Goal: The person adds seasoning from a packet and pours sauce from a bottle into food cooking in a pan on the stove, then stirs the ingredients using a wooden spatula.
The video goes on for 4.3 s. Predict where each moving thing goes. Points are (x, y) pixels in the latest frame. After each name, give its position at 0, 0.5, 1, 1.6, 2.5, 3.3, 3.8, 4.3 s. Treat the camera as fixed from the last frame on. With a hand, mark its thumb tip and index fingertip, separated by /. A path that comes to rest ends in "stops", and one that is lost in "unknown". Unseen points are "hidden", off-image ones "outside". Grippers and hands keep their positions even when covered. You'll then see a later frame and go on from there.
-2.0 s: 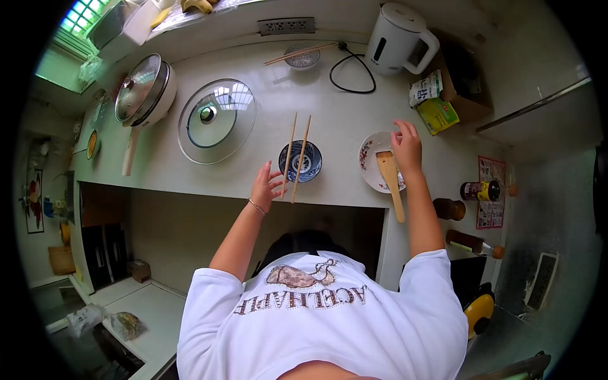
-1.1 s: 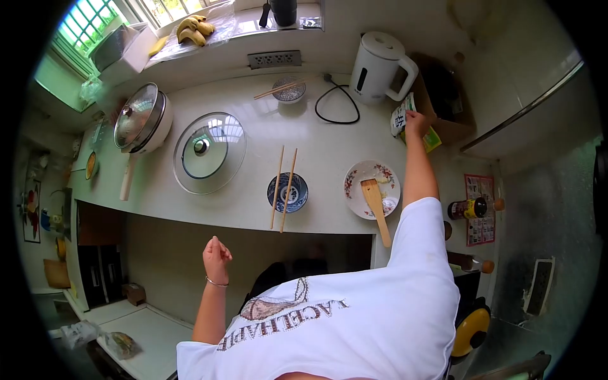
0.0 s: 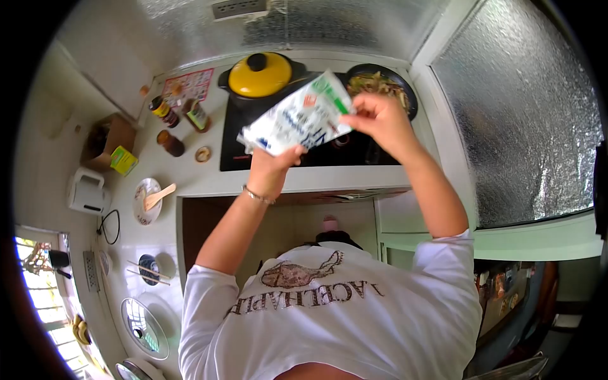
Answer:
white salt packet: (296, 116) (404, 64) (389, 53) (399, 42) (396, 45) (404, 42) (403, 54) (383, 42)
left hand: (303, 148)/(293, 129) (386, 82)/(378, 75) (377, 71)/(365, 62) (386, 56)/(373, 49) (382, 60)/(369, 53) (390, 55)/(379, 49) (387, 69)/(377, 61) (371, 57)/(357, 51)
right hand: (345, 119)/(350, 118) (410, 74)/(412, 76) (389, 62)/(389, 62) (399, 51)/(399, 52) (393, 50)/(393, 50) (405, 50)/(407, 52) (404, 65)/(406, 66) (382, 51)/(383, 51)

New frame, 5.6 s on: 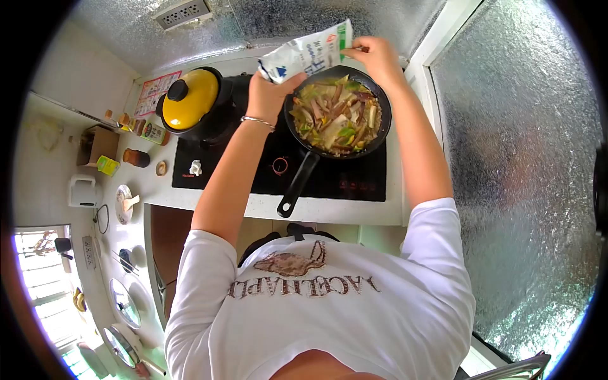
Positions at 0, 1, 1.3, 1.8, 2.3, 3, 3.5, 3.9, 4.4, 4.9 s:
white salt packet: (306, 54) (270, 71) (268, 70) (140, 213) (90, 213) (101, 177) (88, 178) (71, 156) (92, 150) hidden
yellow-green seasoning packet: (107, 165) (107, 165) (107, 165) (107, 165) (107, 165) (107, 165) (95, 169) (95, 161) (95, 152) (96, 143)
left hand: (306, 77)/(295, 67) (280, 98)/(272, 90) (281, 102)/(298, 92) (165, 227)/(189, 200) (126, 266)/(129, 267) (122, 278)/(124, 279) (117, 265)/(118, 264) (120, 269)/(121, 267) stops
right hand: (344, 53)/(352, 55) (310, 56)/(315, 53) (290, 38)/(295, 33) (111, 215)/(111, 217) (85, 203)/(86, 200) (98, 166)/(98, 164) (86, 169)/(87, 168) (67, 149)/(67, 146) (90, 140)/(91, 140) (95, 134)/(97, 134)

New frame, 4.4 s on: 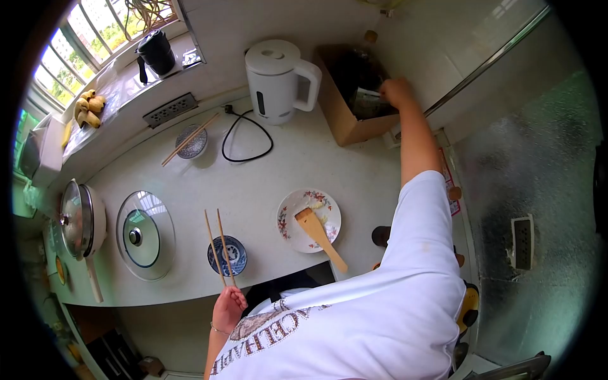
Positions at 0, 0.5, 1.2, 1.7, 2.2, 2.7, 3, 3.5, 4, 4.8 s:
yellow-green seasoning packet: (370, 113) (375, 99) (372, 96) (372, 96) (372, 96) (372, 96) (372, 96) (372, 96) hidden hidden
wooden spatula: (319, 237) (319, 237) (319, 237) (319, 237) (328, 236) (370, 297) (418, 352) (432, 353) outside outside
brown glass sauce jar: (382, 236) (382, 236) (382, 236) (382, 236) (382, 236) (382, 236) (390, 236) (391, 242) (441, 333) outside
left hand: (228, 288)/(238, 291) (231, 288)/(241, 290) (272, 309)/(264, 313) (271, 327)/(272, 322) (270, 328)/(274, 328) (331, 301)/(335, 290) (386, 256)/(374, 228) (401, 258)/(392, 239) (433, 346)/(450, 331) outside
right hand: (386, 95)/(385, 95) (395, 105)/(393, 106) (362, 247)/(370, 251) (346, 263)/(359, 255) (336, 268)/(336, 271) (366, 337)/(376, 331) (393, 374)/(399, 367) (414, 378)/(418, 369) outside outside

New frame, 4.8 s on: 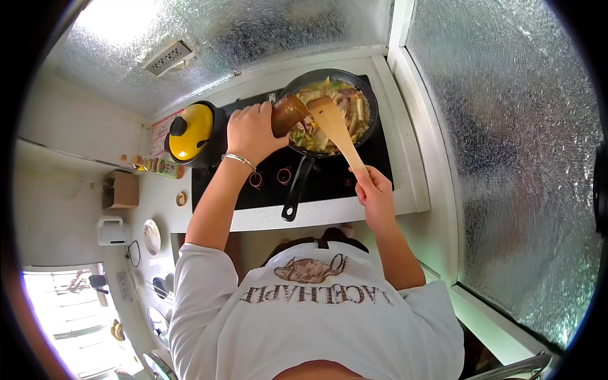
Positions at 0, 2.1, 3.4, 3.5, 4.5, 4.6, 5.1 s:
wooden spatula: (337, 135) (330, 123) (335, 120) (334, 120) (334, 113) (333, 113) (345, 91)
brown glass sauce jar: (287, 114) (288, 94) (289, 97) (288, 98) (286, 97) (286, 98) (279, 109)
left hand: (286, 134)/(270, 115) (279, 111)/(278, 90) (287, 116)/(276, 95) (287, 117)/(275, 95) (298, 117)/(276, 101) (299, 119)/(277, 102) (299, 127)/(280, 106)
right hand: (361, 169)/(351, 170) (348, 149)/(338, 152) (353, 148)/(342, 153) (352, 148)/(342, 153) (356, 144)/(343, 146) (357, 143)/(344, 144) (370, 123)/(358, 126)

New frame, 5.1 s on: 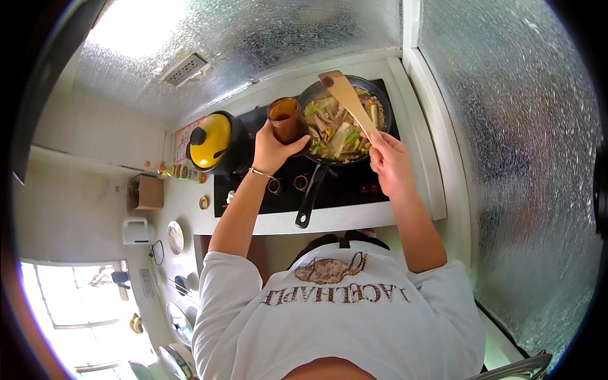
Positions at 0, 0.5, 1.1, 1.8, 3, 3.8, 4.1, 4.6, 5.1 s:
wooden spatula: (350, 102) (328, 111) (311, 127) (316, 144) (309, 126) (325, 131) (323, 128) (323, 144) (312, 119)
brown glass sauce jar: (288, 122) (216, 189) (178, 231) (170, 211) (174, 202) stops
left hand: (306, 139)/(288, 119) (241, 194)/(225, 172) (196, 227)/(189, 224) (183, 206)/(177, 209) (262, 267)/(257, 255) (269, 271)/(263, 260) (268, 279)/(262, 270) stops
right hand: (376, 134)/(364, 137) (358, 131)/(360, 128) (334, 145)/(336, 142) (333, 180)/(338, 170) (330, 138)/(325, 132) (347, 140)/(339, 134) (346, 136)/(339, 130) (341, 150)/(337, 143) (329, 130)/(326, 123)

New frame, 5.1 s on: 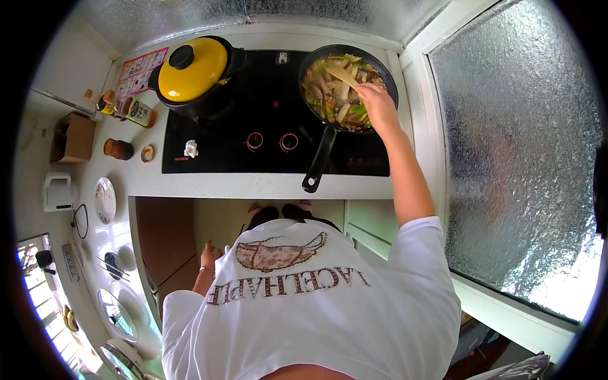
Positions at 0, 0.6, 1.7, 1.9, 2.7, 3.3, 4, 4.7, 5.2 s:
wooden spatula: (348, 79) (372, 82) (351, 101) (350, 93) (347, 71) (357, 81) (357, 90) (352, 85) (371, 92)
left hand: (221, 250)/(212, 239) (221, 249)/(213, 237) (220, 251)/(214, 254) (215, 246)/(210, 252) (215, 246)/(213, 249) stops
right hand: (364, 96)/(362, 88) (384, 97)/(383, 91) (365, 113)/(365, 106) (368, 98)/(366, 92) (373, 72)/(372, 73) (370, 91)/(369, 86) (372, 101)/(370, 93) (367, 97)/(366, 89) (394, 101)/(390, 95)

